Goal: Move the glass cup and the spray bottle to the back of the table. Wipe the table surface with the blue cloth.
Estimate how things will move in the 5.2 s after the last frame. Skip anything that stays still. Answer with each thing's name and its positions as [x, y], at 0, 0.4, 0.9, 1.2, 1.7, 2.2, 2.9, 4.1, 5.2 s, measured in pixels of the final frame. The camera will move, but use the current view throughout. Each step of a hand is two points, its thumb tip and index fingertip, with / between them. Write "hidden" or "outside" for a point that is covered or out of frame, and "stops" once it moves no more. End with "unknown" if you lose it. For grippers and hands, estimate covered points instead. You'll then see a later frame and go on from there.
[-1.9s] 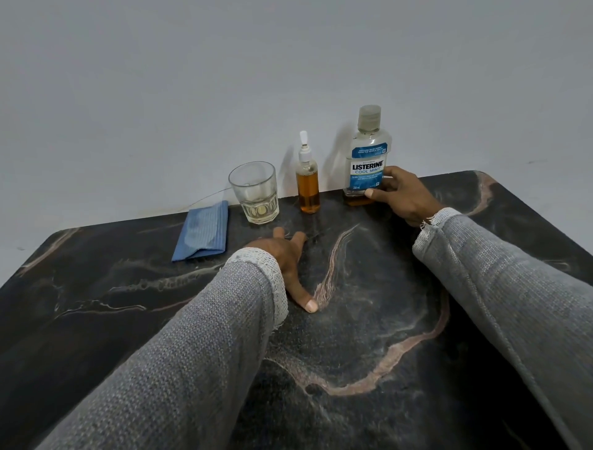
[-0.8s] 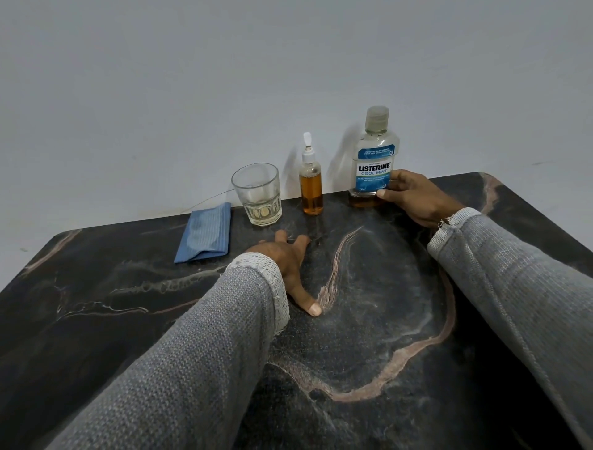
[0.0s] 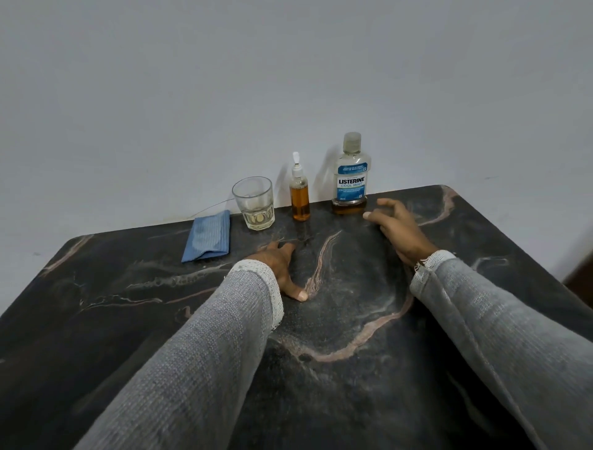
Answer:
folded blue cloth: [208, 237] [208, 237] [208, 237] [208, 237] [203, 236] [210, 233] [225, 300] [355, 366] [311, 317]
left hand: [302, 298]/[295, 245] [286, 324]/[262, 295] [198, 369]/[188, 333] [184, 366]/[182, 315] [186, 367]/[188, 289] [188, 366]/[188, 287] [189, 362]/[180, 308] [173, 432]/[196, 393] [162, 440]/[189, 382]
right hand: [362, 214]/[374, 202] [336, 295]/[344, 267] [263, 319]/[276, 293] [221, 291]/[238, 272] [186, 240]/[208, 221] [190, 244]/[205, 227] [222, 316]/[222, 301] [337, 394]/[343, 349] [287, 338]/[297, 301]

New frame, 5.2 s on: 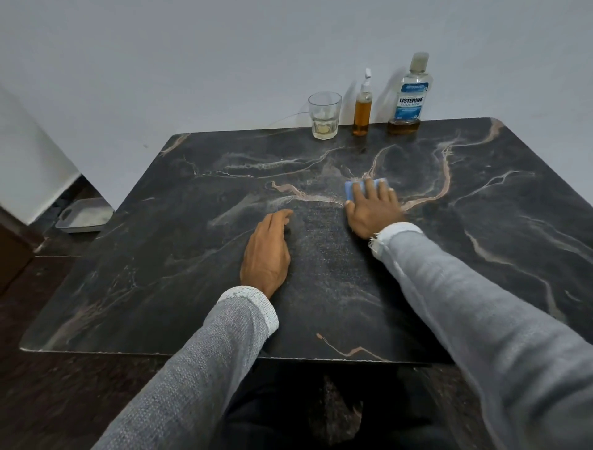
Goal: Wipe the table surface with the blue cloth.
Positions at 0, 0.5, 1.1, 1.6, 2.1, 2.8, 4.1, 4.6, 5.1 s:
folded blue cloth: [366, 196] [350, 220] [277, 241] [355, 191] [422, 177] [409, 174] [288, 181] [308, 158] [262, 196]
left hand: [271, 238]/[287, 210] [263, 223]/[271, 205] [239, 188]/[244, 175] [325, 230]/[316, 200] [328, 240]/[339, 179] [328, 243]/[333, 192] [273, 198]/[281, 193] [248, 195]/[258, 175] [235, 203]/[249, 182]
right hand: [349, 201]/[357, 182] [341, 225]/[342, 204] [267, 254]/[259, 231] [343, 198]/[346, 180] [410, 182]/[415, 168] [397, 176]/[404, 164] [281, 188]/[279, 172] [299, 161]/[305, 149] [255, 204]/[250, 187]

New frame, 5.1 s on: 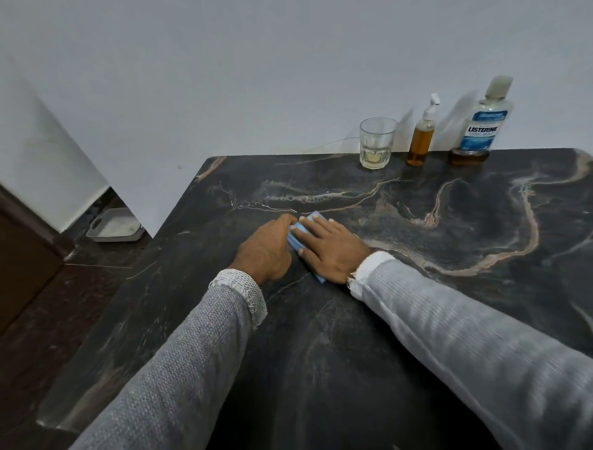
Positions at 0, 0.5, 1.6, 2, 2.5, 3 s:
folded blue cloth: [310, 240] [422, 227] [344, 221] [339, 207] [325, 169] [324, 168]
left hand: [280, 249]/[296, 224] [336, 259]/[333, 230] [337, 265]/[327, 236] [324, 273]/[314, 227] [317, 273]/[315, 224] [315, 272]/[314, 220]
right hand: [301, 248]/[294, 225] [410, 226]/[419, 208] [336, 236]/[344, 209] [325, 226]/[330, 205] [310, 183]/[317, 170] [310, 180]/[318, 165]

